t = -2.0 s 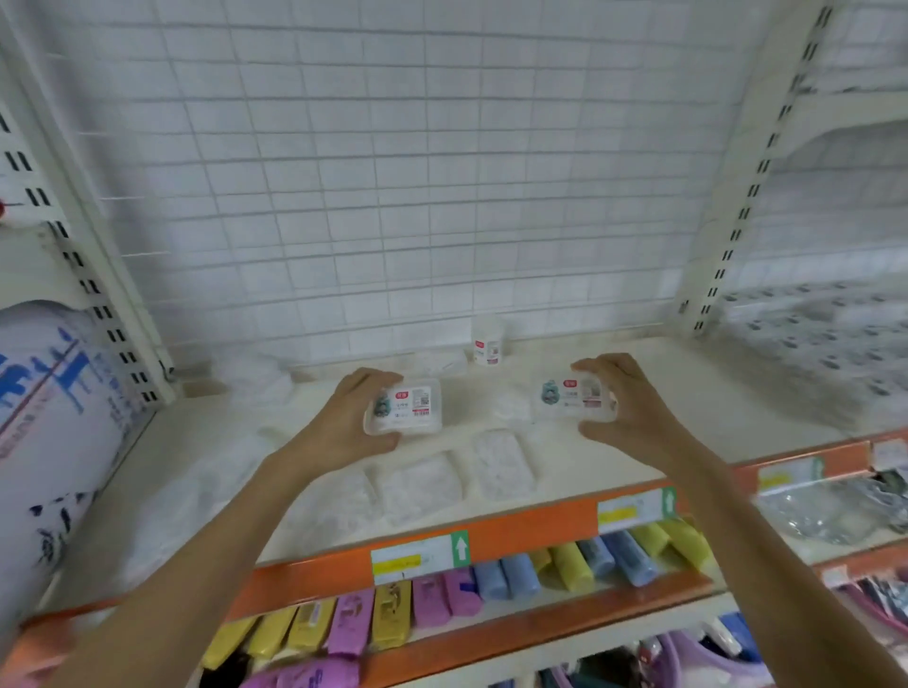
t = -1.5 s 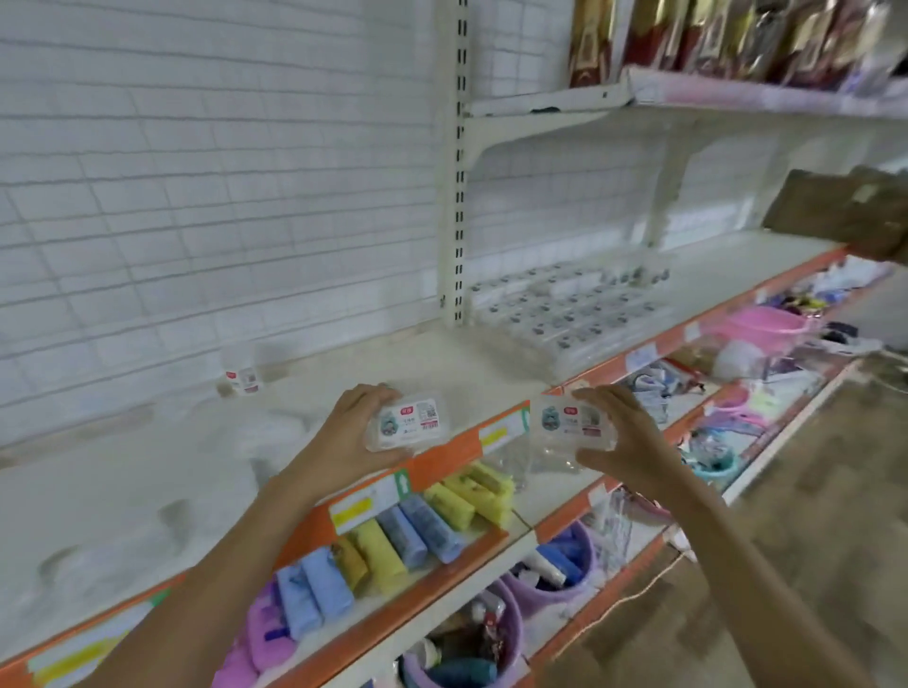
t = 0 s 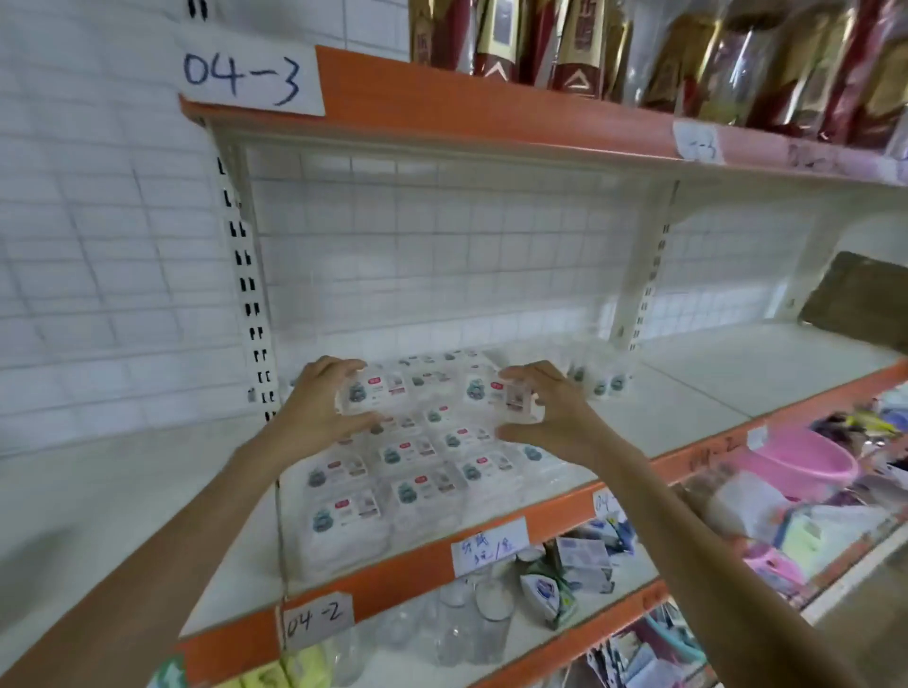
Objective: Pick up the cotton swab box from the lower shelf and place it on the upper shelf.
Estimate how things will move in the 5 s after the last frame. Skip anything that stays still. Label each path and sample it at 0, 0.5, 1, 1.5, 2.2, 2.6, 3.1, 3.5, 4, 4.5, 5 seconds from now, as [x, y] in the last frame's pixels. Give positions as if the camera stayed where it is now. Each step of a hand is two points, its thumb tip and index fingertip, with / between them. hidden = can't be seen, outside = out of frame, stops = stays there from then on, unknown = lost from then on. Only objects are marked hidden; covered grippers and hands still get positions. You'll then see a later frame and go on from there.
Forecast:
rectangular clear cotton swab box: [375, 390] [306, 400] [301, 410] [317, 405] [313, 405] [313, 405] [313, 405] [313, 405] hidden hidden hidden
rectangular clear cotton swab box: [498, 394] [384, 393] [371, 397] [371, 395] [371, 390] [371, 390] [371, 390] [371, 390] hidden hidden hidden
left hand: [381, 415]/[368, 361] [316, 416]/[287, 382] [310, 427]/[282, 400] [315, 427]/[305, 397] [292, 436]/[280, 410] [346, 665]/[317, 627] outside unknown
right hand: [493, 432]/[498, 374] [400, 410]/[392, 377] [387, 404]/[377, 378] [393, 398]/[380, 383] [434, 412]/[419, 395] [525, 570]/[498, 533] outside outside outside outside outside

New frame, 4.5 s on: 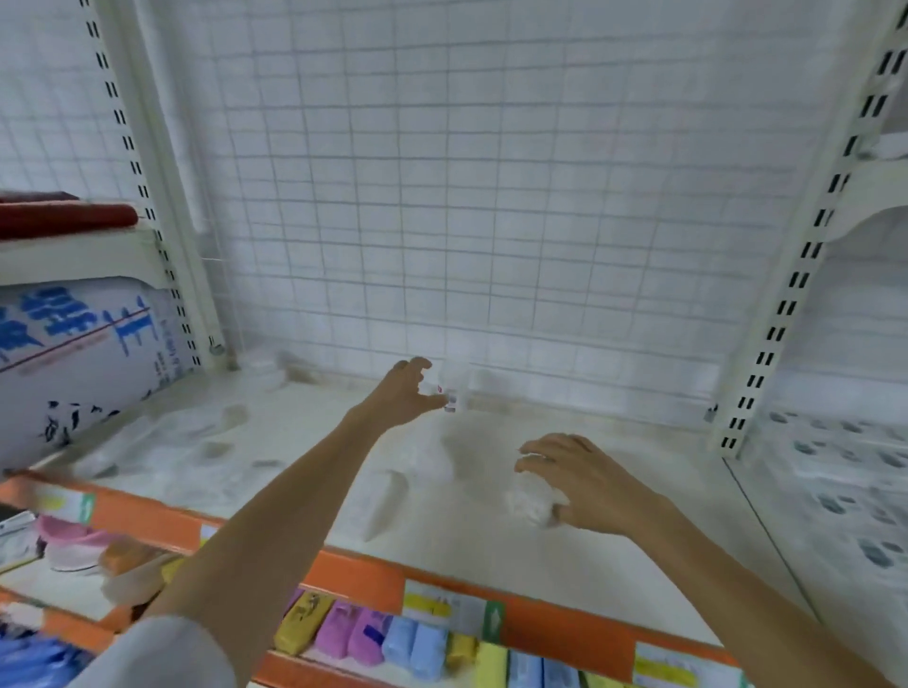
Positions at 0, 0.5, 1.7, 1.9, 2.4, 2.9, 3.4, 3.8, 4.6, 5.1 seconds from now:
round cotton swab jar: [448, 392] [452, 392] [513, 433] [620, 502] outside hidden outside outside outside outside
round cotton swab jar: [533, 499] [538, 429] [591, 492] [733, 603] hidden hidden hidden outside outside outside
left hand: [448, 399]/[430, 365] [454, 386]/[440, 367] [526, 404]/[517, 412] [635, 462]/[647, 476] outside unknown
right hand: [544, 502]/[509, 461] [516, 437]/[540, 414] [580, 444]/[593, 456] [763, 565]/[739, 592] unknown

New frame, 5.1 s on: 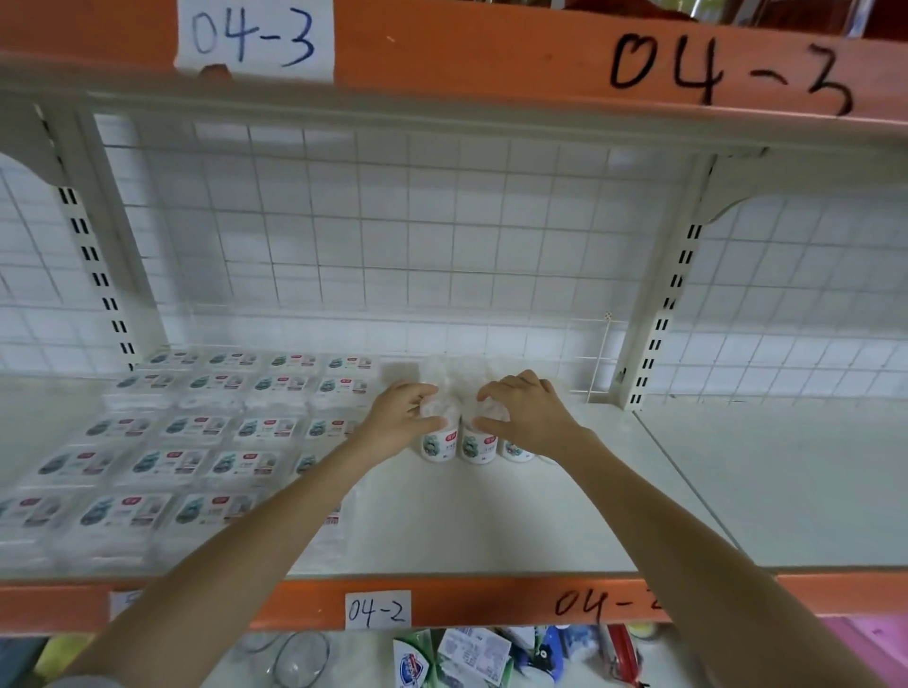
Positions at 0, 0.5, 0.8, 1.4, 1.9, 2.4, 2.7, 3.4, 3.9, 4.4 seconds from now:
left hand: [445, 420]/[436, 388] [447, 421]/[436, 385] [422, 429]/[424, 406] outside unknown
right hand: [473, 418]/[478, 395] [474, 419]/[481, 389] [530, 469]/[535, 438] outside outside outside outside outside outside outside

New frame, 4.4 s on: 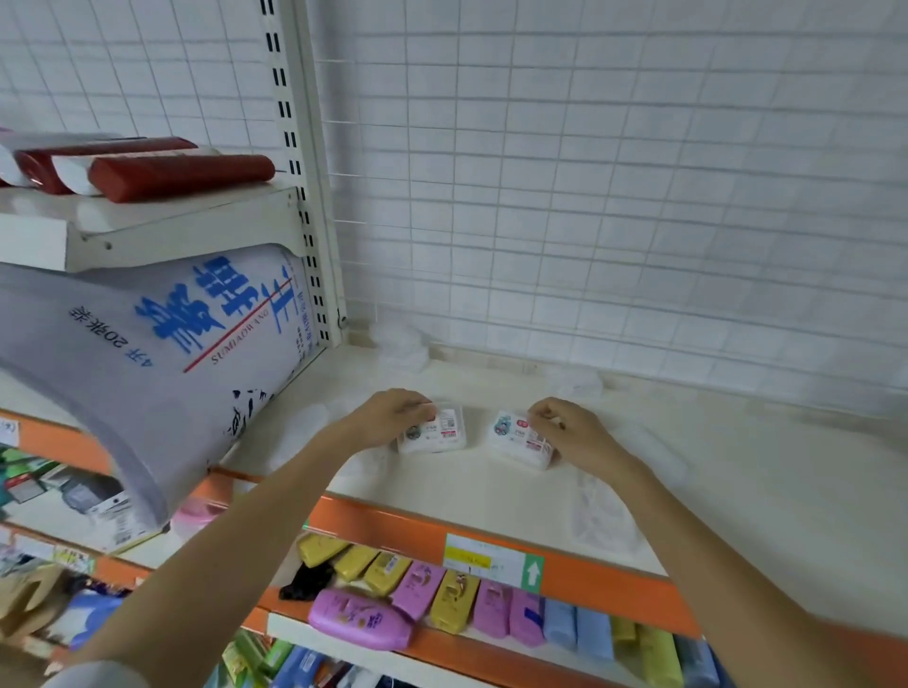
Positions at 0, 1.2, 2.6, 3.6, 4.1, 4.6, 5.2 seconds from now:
rectangular clear cotton swab box: [431, 430] [707, 497] outside outside outside outside outside
rectangular clear cotton swab box: [522, 438] outside outside outside outside outside outside
left hand: [434, 408]/[435, 415] [694, 536]/[715, 461] outside outside outside outside outside
right hand: [529, 417]/[527, 417] outside outside outside outside outside outside

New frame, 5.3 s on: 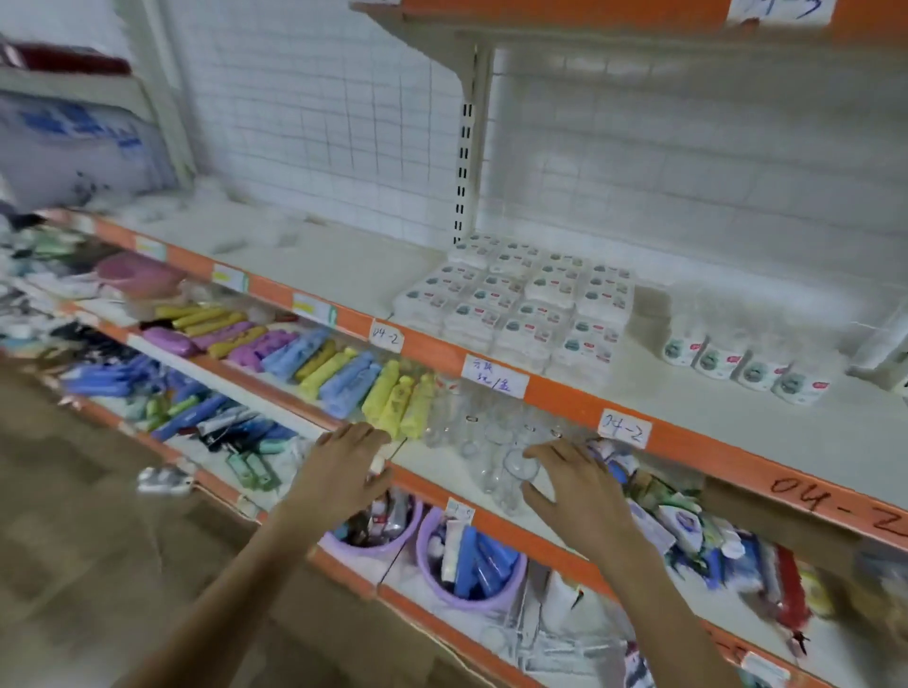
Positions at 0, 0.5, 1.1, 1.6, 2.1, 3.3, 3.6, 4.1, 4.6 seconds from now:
rectangular clear cotton swab box: hidden hidden hidden [105, 198] [105, 198] [187, 201] [187, 202] [190, 203] [220, 190]
rectangular clear cotton swab box: hidden hidden hidden [155, 202] [155, 202] [214, 204] [218, 208] [219, 206] [234, 209]
left hand: [386, 477]/[379, 462] [62, 497]/[66, 470] outside [35, 207]/[37, 193] [96, 206]/[97, 183] [179, 198]/[188, 194] [177, 211]/[190, 196] [182, 213]/[195, 201] [211, 203]/[226, 176]
right hand: [524, 500]/[528, 471] [248, 466]/[244, 436] [95, 327]/[102, 306] [133, 197]/[135, 184] [159, 204]/[154, 187] [227, 195]/[226, 201] [213, 216]/[234, 200] [211, 218]/[231, 204] [228, 223]/[248, 197]

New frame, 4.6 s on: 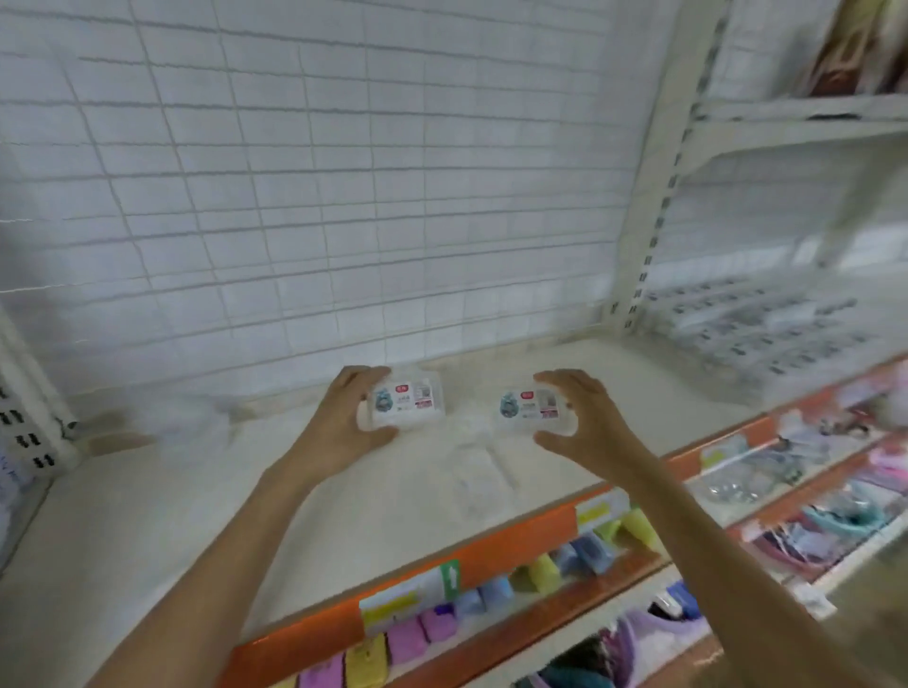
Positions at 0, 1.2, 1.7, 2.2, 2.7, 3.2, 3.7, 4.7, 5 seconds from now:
rectangular clear cotton swab box: [402, 400] outside [880, 348] [766, 304] [731, 321] [719, 325] [717, 326] [717, 326] hidden
rectangular clear cotton swab box: [535, 409] outside outside [834, 300] [754, 316] [748, 318] [753, 317] [753, 317] hidden
left hand: [392, 433]/[389, 373] outside [883, 374]/[866, 329] [768, 324]/[745, 293] [736, 337]/[700, 319] [718, 341]/[692, 318] [727, 340]/[679, 314] outside outside
right hand: [536, 436]/[537, 379] outside outside [846, 318]/[818, 284] [769, 323]/[750, 309] [763, 322]/[744, 307] [775, 325]/[754, 304] outside outside/[888, 599]

